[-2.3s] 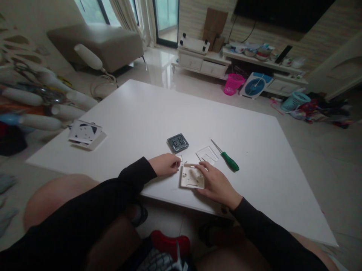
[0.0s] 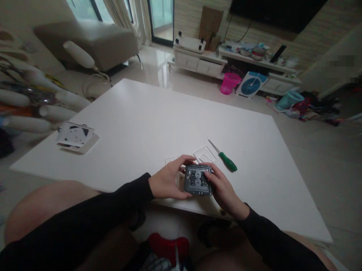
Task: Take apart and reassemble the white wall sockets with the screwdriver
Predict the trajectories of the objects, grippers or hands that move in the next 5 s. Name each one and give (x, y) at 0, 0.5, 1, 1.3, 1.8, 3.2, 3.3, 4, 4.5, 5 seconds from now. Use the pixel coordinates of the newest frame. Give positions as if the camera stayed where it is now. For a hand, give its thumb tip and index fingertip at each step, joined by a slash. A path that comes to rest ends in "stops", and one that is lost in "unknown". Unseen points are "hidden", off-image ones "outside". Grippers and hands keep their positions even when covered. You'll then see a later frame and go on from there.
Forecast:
dark grey socket module: (198, 180) (202, 212) (201, 210) (200, 209) (201, 205) (201, 204) (200, 205) stops
left hand: (191, 195)/(196, 161) (200, 211)/(205, 212) (202, 210)/(205, 213) (202, 206)/(208, 208) (201, 214)/(208, 204) (198, 201)/(206, 201) (198, 202)/(206, 201) (202, 215)/(208, 206) (204, 216)/(211, 206) (202, 217)/(209, 207)
right hand: (204, 171)/(201, 167) (207, 203)/(203, 203) (201, 201)/(198, 199) (201, 198)/(200, 197) (205, 206)/(204, 194) (204, 196)/(204, 195) (204, 196)/(204, 196) (204, 204)/(204, 196) (204, 205)/(204, 196) (207, 212)/(203, 195)

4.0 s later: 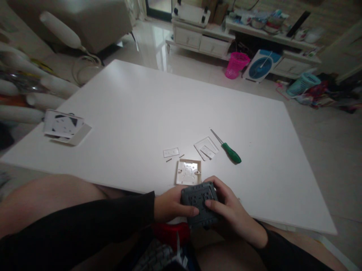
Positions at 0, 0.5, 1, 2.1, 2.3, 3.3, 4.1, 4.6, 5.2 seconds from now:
dark grey socket module: (200, 205) (201, 206) (201, 206) (201, 205) (201, 206) (201, 206) (201, 205) (200, 185) (196, 178)
left hand: (202, 214)/(209, 203) (204, 216)/(212, 202) (202, 216)/(210, 204) (201, 216)/(208, 203) (201, 207)/(209, 202) (200, 206)/(209, 201) (199, 199)/(207, 200) (199, 191)/(204, 183) (196, 184)/(199, 180)
right hand: (204, 202)/(204, 192) (205, 203)/(204, 192) (207, 210)/(204, 191) (206, 211)/(204, 194) (206, 211)/(205, 194) (206, 211)/(204, 194) (203, 193)/(204, 192) (204, 189)/(207, 177) (202, 184)/(205, 170)

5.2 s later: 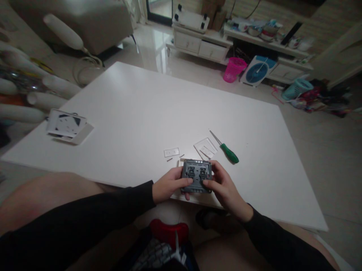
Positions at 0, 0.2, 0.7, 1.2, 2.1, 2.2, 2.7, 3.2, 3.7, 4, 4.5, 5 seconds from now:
white socket back box: (181, 163) (181, 163) (181, 163) (181, 163) (189, 174) stops
dark grey socket module: (196, 175) (196, 176) (196, 175) (201, 169) (191, 171) stops
left hand: (196, 181)/(199, 178) (196, 180)/(198, 177) (195, 181)/(197, 174) (193, 174)/(195, 166) (180, 183)/(188, 157) (180, 183)/(188, 159) stops
right hand: (202, 181)/(204, 168) (202, 181)/(203, 167) (198, 191)/(205, 159) (202, 181)/(209, 156) (193, 183)/(193, 166) stops

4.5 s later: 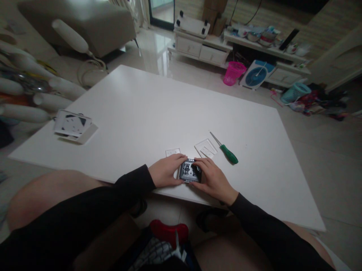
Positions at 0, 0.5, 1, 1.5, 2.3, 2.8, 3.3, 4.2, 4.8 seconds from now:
white socket back box: (189, 173) (189, 173) (190, 174) (192, 166) stops
dark grey socket module: (190, 171) (190, 171) (191, 171) (193, 163) (193, 164) (196, 154) (181, 144) (198, 163) (194, 163)
left hand: (183, 182)/(191, 161) (183, 181)/(190, 161) (182, 182)/(191, 160) (184, 174)/(191, 153) (185, 176)/(190, 155) (189, 157)/(184, 144) (179, 141)/(179, 137) (194, 173)/(192, 156) (185, 174)/(191, 153)
right hand: (192, 182)/(191, 166) (192, 182)/(192, 166) (194, 183)/(196, 163) (196, 175)/(199, 157) (199, 176)/(199, 156) (207, 162)/(214, 146) (208, 160)/(211, 152) (198, 176)/(202, 153) (196, 175)/(197, 153)

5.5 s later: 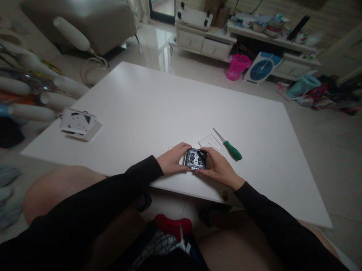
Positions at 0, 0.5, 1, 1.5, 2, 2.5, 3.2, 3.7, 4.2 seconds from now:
green-handled screwdriver: (228, 145) (228, 145) (228, 145) (228, 144) (228, 144) (235, 134) (239, 132) (222, 148) (221, 148)
left hand: (191, 171)/(196, 150) (191, 171)/(196, 150) (190, 171)/(196, 149) (174, 154)/(175, 153) (174, 155)/(175, 157) (173, 157)/(176, 158) (182, 138)/(180, 138) stops
right hand: (197, 171)/(198, 152) (197, 171)/(199, 151) (197, 171)/(198, 151) (229, 149)/(230, 144) (232, 151)/(232, 150) (233, 144)/(234, 141) (246, 142)/(248, 137) (231, 150)/(232, 149) (231, 151)/(230, 149)

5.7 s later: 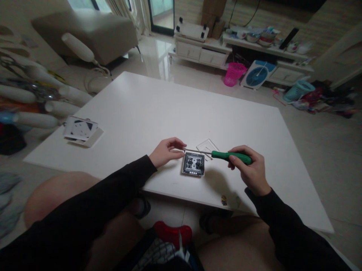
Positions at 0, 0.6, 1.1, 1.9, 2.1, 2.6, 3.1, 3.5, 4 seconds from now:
green-handled screwdriver: (219, 155) (233, 150) (209, 137) (182, 136) (182, 137) (183, 138) (184, 138) (190, 144) (191, 143)
left hand: (186, 155)/(184, 148) (217, 163)/(220, 152) (212, 150)/(211, 142) (192, 150)/(189, 139) (192, 151)/(189, 140) (193, 151)/(190, 140) (192, 151)/(191, 141) (193, 154)/(196, 147) (192, 154)/(195, 149)
right hand: (228, 156)/(229, 154) (226, 148)/(237, 147) (216, 152)/(224, 142) (197, 177)/(197, 155) stops

